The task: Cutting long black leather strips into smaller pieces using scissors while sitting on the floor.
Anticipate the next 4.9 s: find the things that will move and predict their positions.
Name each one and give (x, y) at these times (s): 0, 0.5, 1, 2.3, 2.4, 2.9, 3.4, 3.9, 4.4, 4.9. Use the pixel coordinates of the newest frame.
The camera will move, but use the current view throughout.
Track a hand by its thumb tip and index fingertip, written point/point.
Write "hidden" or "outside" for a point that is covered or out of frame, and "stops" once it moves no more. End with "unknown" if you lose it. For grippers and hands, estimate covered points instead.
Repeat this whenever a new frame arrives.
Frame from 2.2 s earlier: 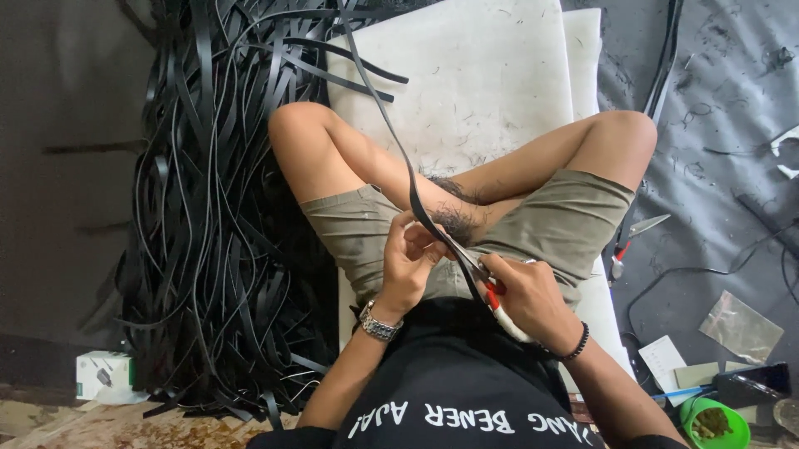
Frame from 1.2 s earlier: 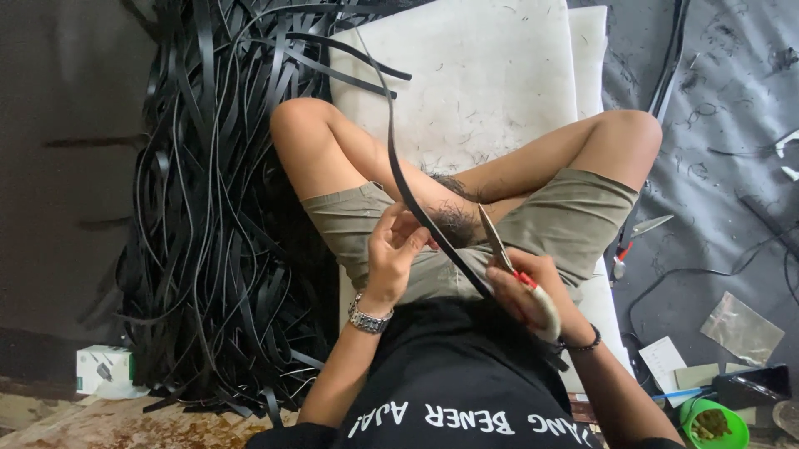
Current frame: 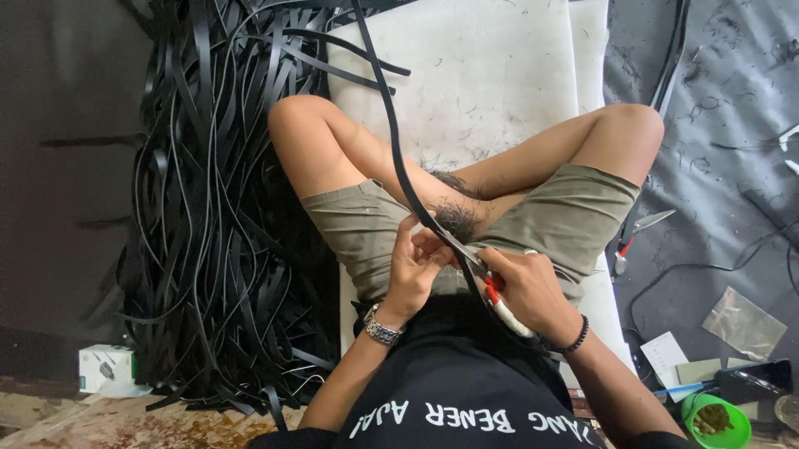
scissors with red and white wrapped handles: (486, 277) (503, 277) (505, 287) (497, 288) (515, 273) (484, 280) (484, 281) (487, 281) stops
long black leather strip: (407, 187) (411, 193) (388, 195) (413, 201) (406, 199) (412, 205) (421, 214) (429, 222) (437, 219) (423, 219)
left hand: (447, 249)/(428, 212) (454, 255)/(433, 215) (419, 224)/(395, 189) (429, 231)/(418, 199) (422, 226)/(410, 195) (440, 237)/(421, 205) (449, 247)/(431, 212) (452, 251)/(436, 217) (446, 244)/(433, 209) (430, 230)/(414, 203)
right hand: (480, 284)/(485, 272) (477, 274)/(487, 285) (486, 285)/(490, 270) (476, 284)/(486, 292) (484, 276)/(492, 287) (478, 279)/(484, 271) (474, 282)/(482, 271) (466, 283)/(477, 276) (470, 281)/(482, 286) (476, 288)/(486, 277)

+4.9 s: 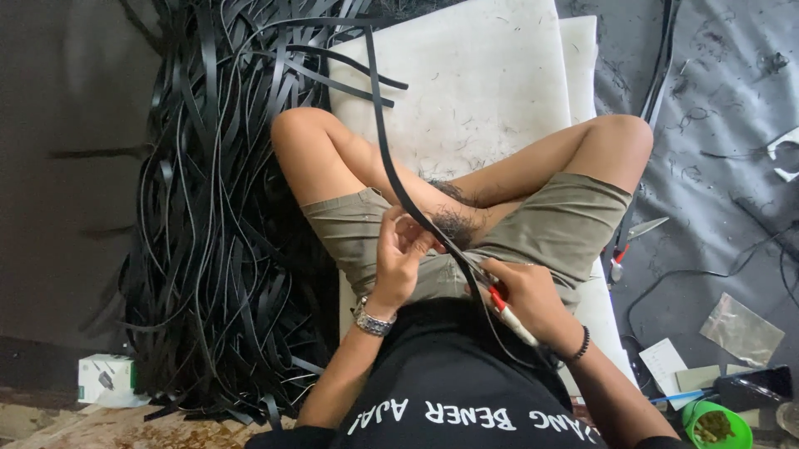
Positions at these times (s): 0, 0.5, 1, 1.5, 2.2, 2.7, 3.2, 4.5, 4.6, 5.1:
scissors with red and white wrapped handles: (492, 288) (486, 285) (507, 276) (507, 282) (483, 286) (482, 284) (492, 287) (481, 280) (481, 279) (484, 288)
long black leather strip: (424, 223) (430, 225) (439, 235) (428, 232) (431, 230) (434, 235) (444, 241) (442, 235) (441, 235) (438, 242)
left hand: (432, 233)/(416, 207) (447, 249)/(432, 216) (454, 255)/(438, 220) (426, 231)/(405, 196) (447, 250)/(429, 218) (453, 258)/(438, 227) (447, 251)/(436, 218) (449, 246)/(432, 218) (449, 247)/(433, 217) (420, 219)/(420, 194)
right hand: (477, 291)/(487, 281) (478, 285)/(485, 274) (479, 272)/(492, 285) (486, 280)/(489, 275) (472, 286)/(479, 274) (471, 284)/(483, 279) (469, 285)/(478, 288) (472, 280)/(479, 270) (472, 281)/(479, 270) (474, 287)/(479, 277)

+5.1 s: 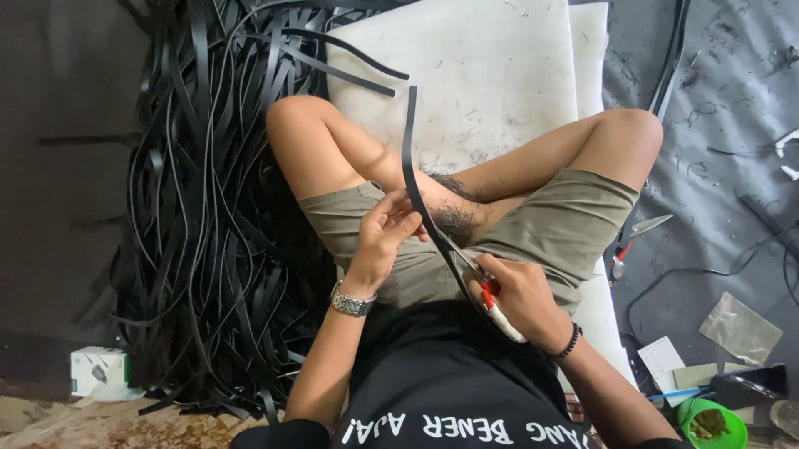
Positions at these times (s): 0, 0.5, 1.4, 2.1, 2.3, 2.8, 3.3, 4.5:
scissors with red and white wrapped handles: (483, 287) (477, 280) (495, 278) (485, 282) (486, 283) (485, 282) (502, 277) (492, 292)
long black leather strip: (437, 239) (444, 239) (456, 247) (445, 232) (451, 242) (454, 246) (462, 258) (448, 242)
left hand: (419, 216)/(419, 190) (435, 234)/(416, 199) (451, 250)/(438, 211) (436, 226)/(415, 187) (441, 234)/(421, 197) (452, 247)/(434, 210) (457, 258)/(440, 216) (433, 231)/(417, 197)

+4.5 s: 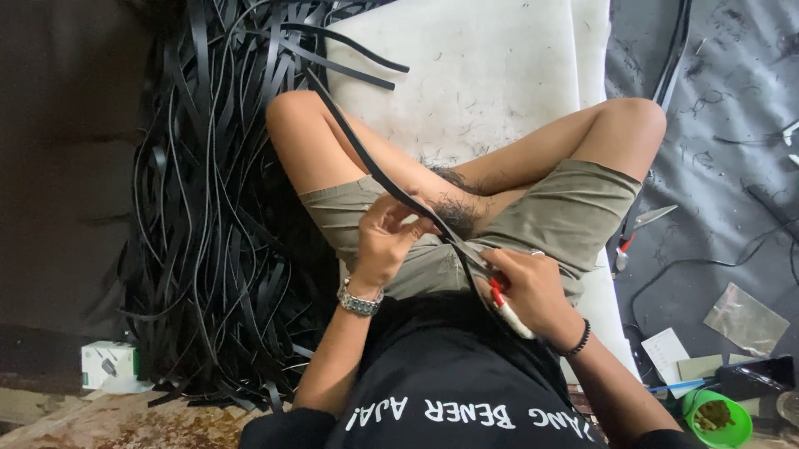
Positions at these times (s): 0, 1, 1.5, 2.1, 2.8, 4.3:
scissors with red and white wrapped handles: (492, 283) (487, 275) (493, 279) (489, 278) (487, 276) (509, 266)
long black leather strip: (447, 233) (466, 254) (463, 256) (461, 251) (468, 265) (466, 272)
left hand: (432, 223)/(416, 188) (460, 250)/(451, 208) (446, 236)/(441, 207) (439, 228)/(420, 192) (441, 235)/(423, 197) (421, 218)/(409, 189)
right hand: (477, 281)/(481, 262) (479, 272)/(487, 266) (470, 275)/(482, 279) (476, 272)/(482, 262) (475, 274)/(486, 268) (480, 262)/(485, 273)

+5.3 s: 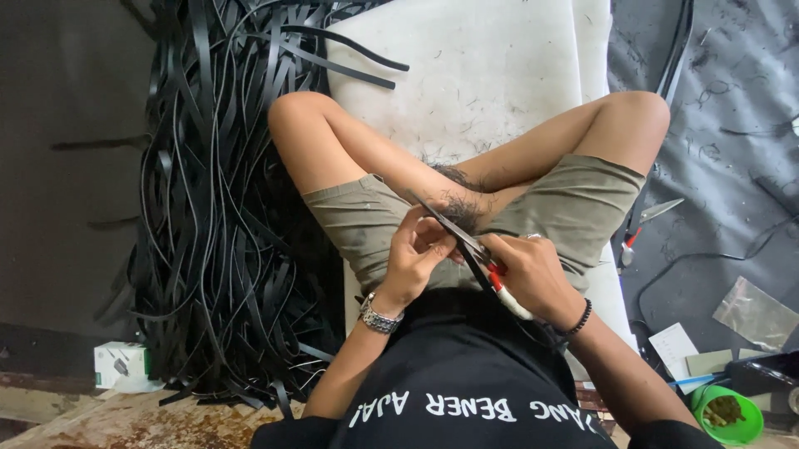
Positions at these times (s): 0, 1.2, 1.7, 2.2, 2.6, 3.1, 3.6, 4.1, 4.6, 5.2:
scissors with red and white wrapped handles: (491, 269) (480, 268) (480, 266) (481, 267) (487, 265) (554, 229) (573, 268) stops
long black leather strip: (477, 272) (466, 273) (473, 284) (477, 291) (483, 300) (508, 297) (479, 273) (410, 231) (180, 212) hidden
left hand: (453, 240)/(444, 204) (430, 218)/(416, 199) (436, 225)/(424, 206) (440, 229)/(429, 207) (441, 231)/(432, 209) (414, 209)/(418, 202) (299, 183)/(298, 178) (106, 309)/(122, 301) (71, 440)/(84, 422) (286, 183)/(291, 175)
right hand: (483, 265)/(491, 261) (465, 267)/(471, 254) (471, 267)/(483, 263) (472, 267)/(485, 264) (475, 265)/(485, 256) (551, 241)/(567, 215) (497, 279)/(498, 296) (637, 141)/(655, 175) outside (588, 139)/(590, 126)

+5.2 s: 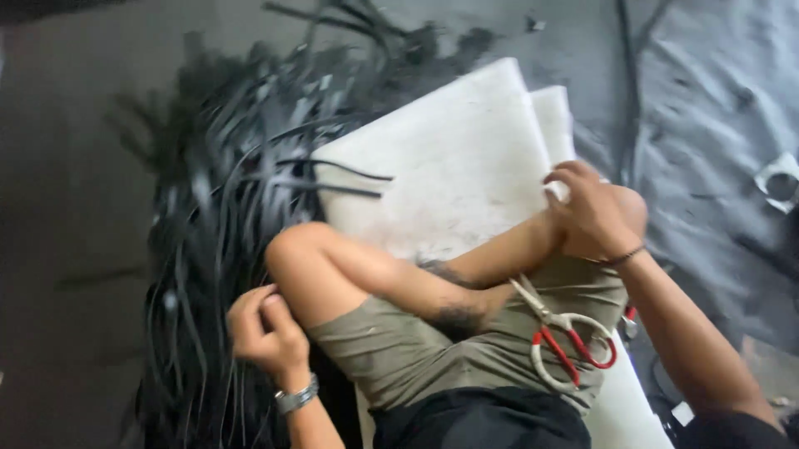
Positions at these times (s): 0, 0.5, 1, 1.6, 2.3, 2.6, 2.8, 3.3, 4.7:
scissors with red and white wrapped handles: (557, 331) (557, 331) (557, 331) (557, 331) (557, 331) (557, 331) (557, 331) (557, 331) (490, 328)
second long black leather strip: (628, 106) (628, 106) (628, 106) (620, 130) (562, 169) (517, 128) (461, 118) (372, 162) (381, 215)
left hand: (272, 300)/(275, 291) (483, 223)/(493, 220) (473, 223)/(485, 219) (539, 249)/(561, 247) (479, 366)/(485, 361) (441, 390)/(447, 378) (430, 350)/(433, 336) (412, 255)/(401, 238) (450, 304)/(436, 282)
right hand: (550, 197)/(549, 184) (623, 258)/(632, 254) (647, 236)/(647, 232) (617, 193)/(615, 173) (551, 129)/(538, 137) (536, 7)/(521, 14) outside (468, 238)/(459, 220) (471, 314)/(471, 295)

